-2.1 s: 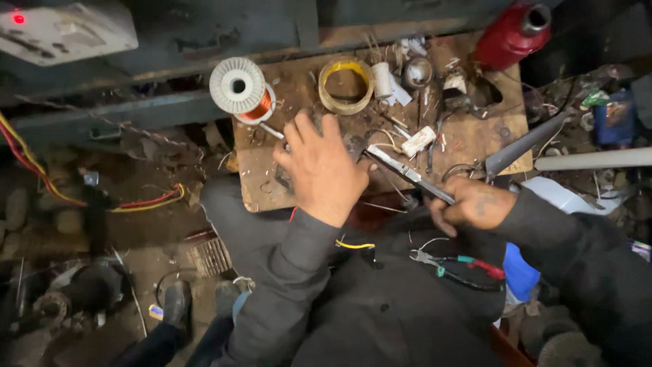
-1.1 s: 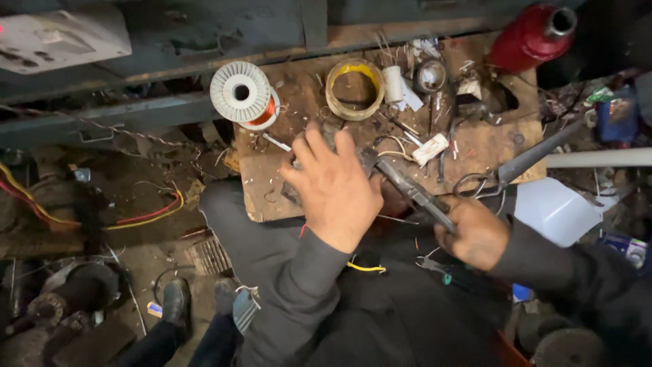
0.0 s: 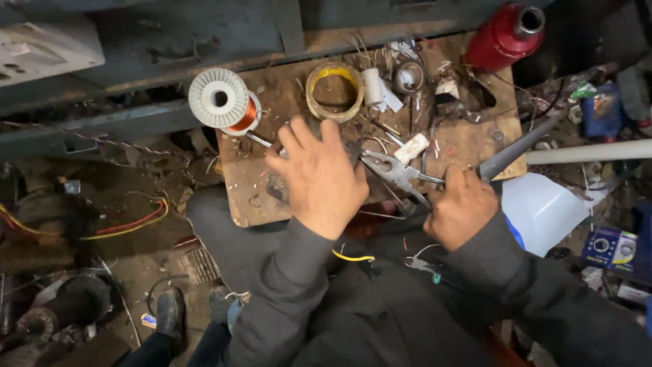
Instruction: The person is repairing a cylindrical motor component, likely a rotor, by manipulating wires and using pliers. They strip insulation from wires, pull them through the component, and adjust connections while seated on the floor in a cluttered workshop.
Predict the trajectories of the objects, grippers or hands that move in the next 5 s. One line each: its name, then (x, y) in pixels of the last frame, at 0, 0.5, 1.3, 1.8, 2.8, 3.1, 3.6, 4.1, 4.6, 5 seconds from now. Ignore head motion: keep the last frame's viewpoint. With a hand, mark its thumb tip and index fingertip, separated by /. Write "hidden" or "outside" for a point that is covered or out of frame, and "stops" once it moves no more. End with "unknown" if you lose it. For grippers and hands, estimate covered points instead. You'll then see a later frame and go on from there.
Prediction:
cylindrical metal motor with red and yellow wires: (312, 163) (307, 156) (306, 175) (312, 178) (324, 173) (322, 172) (326, 170) stops
large steel pliers: (399, 174) (398, 181) (435, 216) (446, 213) (400, 207) (398, 205) (402, 206) (402, 207) (412, 207) (402, 208)
left hand: (357, 164)/(328, 131) (354, 160)/(323, 122) (338, 223)/(252, 192) (339, 201)/(290, 149) (356, 208)/(305, 148) (355, 209)/(303, 147) (358, 208)/(306, 147) stops
right hand: (433, 214)/(434, 200) (435, 223)/(438, 213) (447, 251)/(444, 226) (447, 255)/(444, 235) (440, 243)/(424, 213) (436, 240)/(431, 217) (435, 230)/(445, 223) (427, 246)/(438, 228) (435, 261)/(451, 264) (437, 248)/(448, 236)

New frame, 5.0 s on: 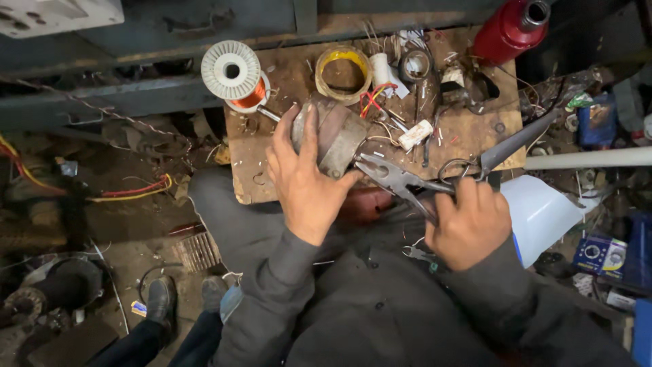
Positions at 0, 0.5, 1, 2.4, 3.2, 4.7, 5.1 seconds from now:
cylindrical metal motor with red and yellow wires: (329, 137) (329, 136) (328, 136) (331, 140) (324, 145) (292, 164) (295, 158)
large steel pliers: (399, 180) (402, 182) (401, 190) (400, 186) (423, 192) (439, 112) (439, 112)
left hand: (359, 175)/(312, 105) (359, 178)/(315, 107) (355, 176)/(317, 108) (358, 178)/(318, 113) (346, 183)/(307, 124) (264, 104)/(258, 113) (268, 93)/(261, 104)
right hand: (432, 219)/(442, 206) (433, 222)/(447, 211) (434, 239)/(437, 225) (434, 229)/(439, 219) (454, 235)/(454, 201) (346, 177)/(353, 177) (347, 177)/(350, 172)

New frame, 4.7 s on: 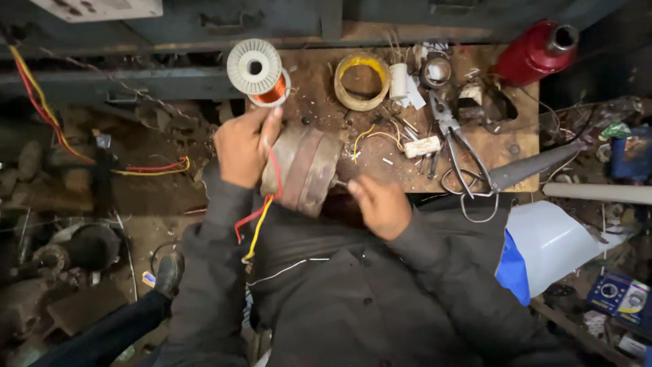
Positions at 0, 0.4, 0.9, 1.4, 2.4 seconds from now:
right hand: (351, 187)/(358, 187) (349, 186)/(352, 182) (345, 193)/(346, 189) (350, 190)/(351, 187) (343, 177)/(342, 198)

